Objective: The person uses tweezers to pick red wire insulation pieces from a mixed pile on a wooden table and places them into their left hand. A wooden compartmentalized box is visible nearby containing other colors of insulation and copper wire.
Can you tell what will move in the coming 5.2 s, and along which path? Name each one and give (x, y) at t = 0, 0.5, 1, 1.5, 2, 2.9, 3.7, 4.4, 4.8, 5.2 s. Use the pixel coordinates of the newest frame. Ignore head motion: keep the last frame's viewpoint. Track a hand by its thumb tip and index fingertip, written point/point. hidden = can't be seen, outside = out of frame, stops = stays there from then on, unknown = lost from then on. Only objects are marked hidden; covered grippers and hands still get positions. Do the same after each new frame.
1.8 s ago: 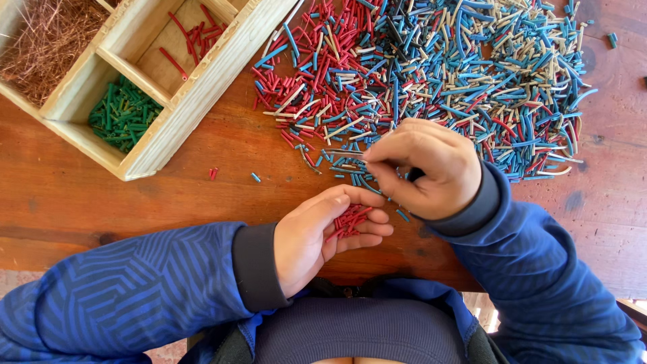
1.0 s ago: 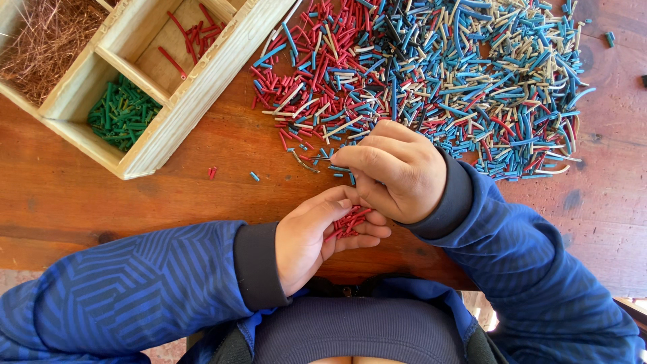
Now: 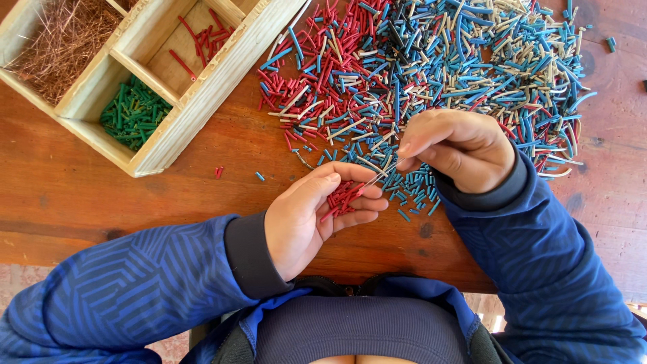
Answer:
metal tweezers: (382, 173) (406, 143) (361, 143) (343, 147) (383, 144) (389, 139) (419, 167) (355, 131) (338, 140) (369, 146)
handful of red insulation pieces: (342, 198) (345, 205) (344, 210) (344, 210) (338, 196) (350, 219) (346, 205) (328, 209) (324, 205) (320, 199)
left hand: (339, 178)/(370, 178) (341, 184)/(372, 189) (342, 188)/(371, 194) (342, 188)/(368, 194) (329, 177)/(359, 175) (350, 197)/(377, 205) (341, 184)/(374, 186) (326, 182)/(362, 193) (319, 177)/(361, 188) (316, 174)/(355, 182)
right hand: (422, 147)/(407, 152) (400, 150)/(407, 137) (368, 145)/(358, 135) (356, 148)/(336, 127) (428, 137)/(409, 131) (413, 139)/(405, 139) (435, 163)/(430, 163) (363, 127)/(357, 127) (355, 137)/(348, 139) (393, 134)/(396, 128)

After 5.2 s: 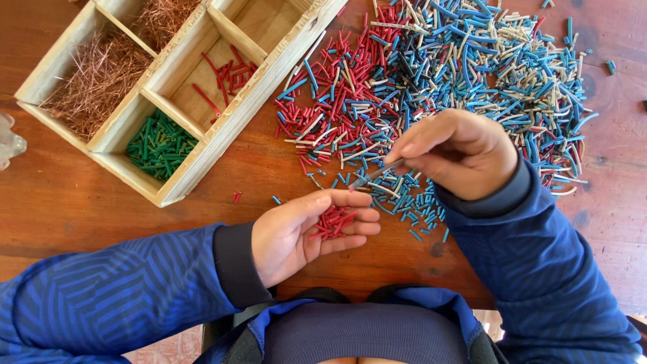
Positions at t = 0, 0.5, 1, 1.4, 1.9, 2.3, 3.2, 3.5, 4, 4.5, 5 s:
metal tweezers: (382, 171) (370, 160) (345, 156) (347, 158) (356, 156) (390, 196) (340, 164) (338, 161) (365, 168) (362, 178) (378, 152)
handful of red insulation pieces: (334, 220) (333, 221) (334, 223) (332, 222) (331, 222) (331, 221) (328, 219) (328, 219) (329, 219) (328, 216) (299, 189)
left hand: (330, 196)/(367, 203) (329, 194)/(368, 202) (329, 196)/(367, 204) (328, 198)/(366, 203) (327, 195)/(365, 204) (326, 193)/(365, 205) (321, 188)/(360, 198) (320, 189)/(359, 198) (322, 188)/(360, 199) (320, 187)/(358, 193) (281, 168)/(321, 160)
right hand: (406, 159)/(409, 155) (387, 154)/(386, 153) (371, 153)/(354, 155) (372, 152)/(358, 154) (380, 145)/(365, 150) (403, 172)/(399, 176) (354, 163)/(352, 164) (357, 158)/(353, 162) (387, 159)/(388, 149) (374, 174)/(372, 168) (408, 150)/(409, 134)

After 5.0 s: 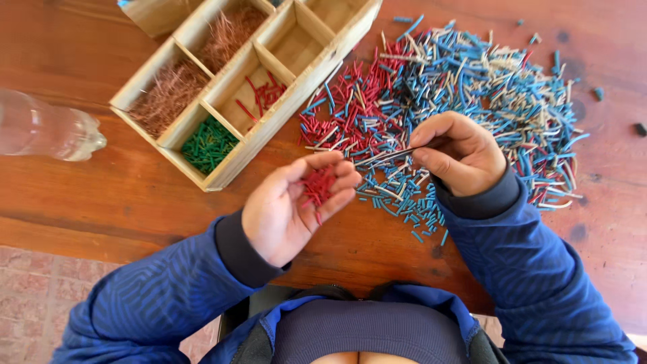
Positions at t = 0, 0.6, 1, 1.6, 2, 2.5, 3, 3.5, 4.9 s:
metal tweezers: (389, 156) (408, 161) (399, 167) (325, 190) (326, 182) (316, 84) (414, 119) (356, 161) (377, 155)
handful of red insulation pieces: (318, 185) (209, 43) (265, 92) stops
short red insulation piece: hidden (298, 190) (298, 190) (298, 190) (304, 187) (277, 88) hidden hidden hidden
left hand: (304, 162)/(339, 158) (176, 8)/outside (175, 10)/outside (202, 34)/(264, 2) (100, 57)/(187, 30) (236, 183)/(287, 175) (290, 200)/(330, 201) (301, 219)/(335, 213) (291, 196)/(329, 176)
right hand: (416, 154)/(418, 141) (426, 165)/(427, 153) (411, 168)/(405, 159) (341, 190)/(327, 183) (344, 182)/(334, 176) (346, 81)/(333, 79) (420, 126)/(416, 120) (340, 165)/(344, 156) (376, 155)/(374, 144)

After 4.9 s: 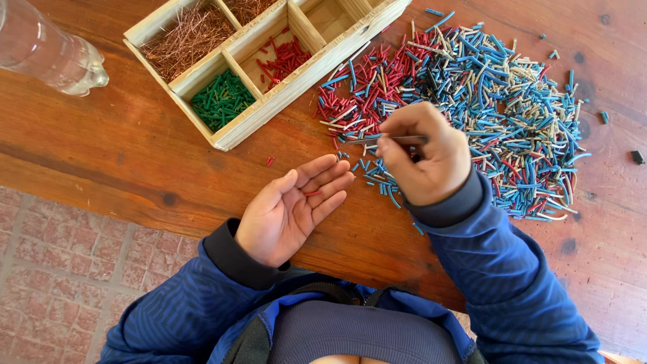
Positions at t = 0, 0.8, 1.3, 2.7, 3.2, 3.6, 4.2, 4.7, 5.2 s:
metal tweezers: (387, 140) (361, 141) (351, 150) (353, 159) (315, 183) (362, 158) (384, 178) (427, 247) (427, 200)
small bunch of red insulation pieces: (312, 193) (304, 194) (270, 191) (269, 195) (250, 189) (257, 194) (261, 197) (262, 196) (270, 198)
left hand: (294, 173)/(333, 158) (280, 180)/(322, 155) (238, 185)/(272, 155) (258, 181)/(289, 155) (225, 176)/(259, 148) (230, 178)/(271, 156) (232, 181)/(275, 163) (232, 179)/(274, 162) (241, 181)/(282, 166)
right hand: (385, 139)/(385, 128) (370, 147)/(359, 140) (350, 151)/(346, 145) (368, 162)/(366, 149) (328, 195)/(333, 196) (373, 178)/(378, 176) (389, 195)/(391, 191) (443, 251)/(435, 245) (447, 201)/(441, 201)

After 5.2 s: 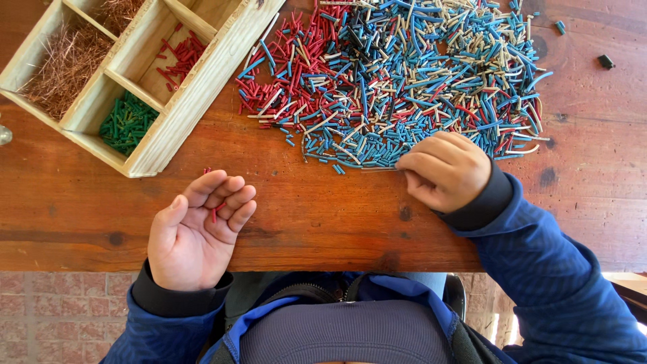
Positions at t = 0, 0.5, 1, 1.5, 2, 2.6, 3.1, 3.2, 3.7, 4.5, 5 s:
metal tweezers: (384, 169) (483, 147) (478, 141) (472, 136) (459, 139) (437, 169) (423, 123) (417, 124) (414, 122) (419, 136) (419, 119)
small bunch of red insulation pieces: (217, 210) (250, 213) (292, 210) (384, 200) (380, 195) (375, 200) (373, 204) (372, 206) (371, 207) (364, 189) (368, 212)
left hand: (179, 202)/(220, 174) (219, 199)/(260, 176) (270, 194)/(308, 180) (382, 176)/(415, 188) (376, 172)/(410, 181) (375, 172)/(409, 179) (379, 177)/(411, 191) (383, 183)/(410, 196) (381, 183)/(410, 196) (364, 167)/(396, 166) (376, 186)/(408, 199)
right hand: (404, 165)/(398, 166) (500, 144)/(498, 133) (491, 123)/(474, 116) (478, 130)/(469, 132) (478, 127)/(467, 131) (450, 160)/(438, 157) (435, 122)/(427, 118) (430, 123)/(421, 117) (428, 122)/(419, 119) (439, 129)/(427, 126) (436, 119)/(425, 113)

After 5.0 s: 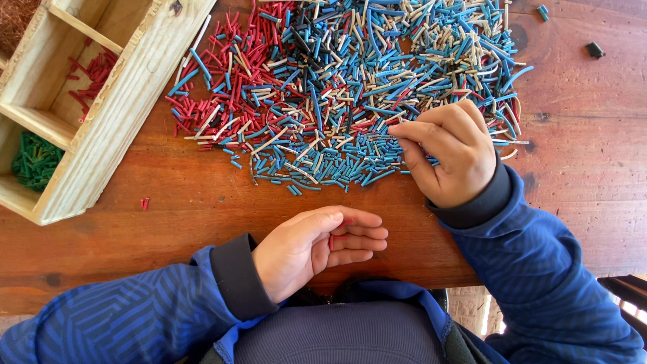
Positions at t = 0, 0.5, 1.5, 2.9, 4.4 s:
metal tweezers: (386, 136) (391, 138) (391, 123) (385, 128) (398, 128)
small bunch of red insulation pieces: (334, 241) (329, 234) (326, 220) (324, 216) (326, 214)
left hand: (341, 212)/(378, 224) (335, 207)/(373, 212) (319, 194)/(363, 190) stops
right hand: (404, 136)/(392, 130) (408, 133)/(396, 131) (410, 122)/(400, 119) (402, 129)/(392, 124) (417, 123)/(406, 122)

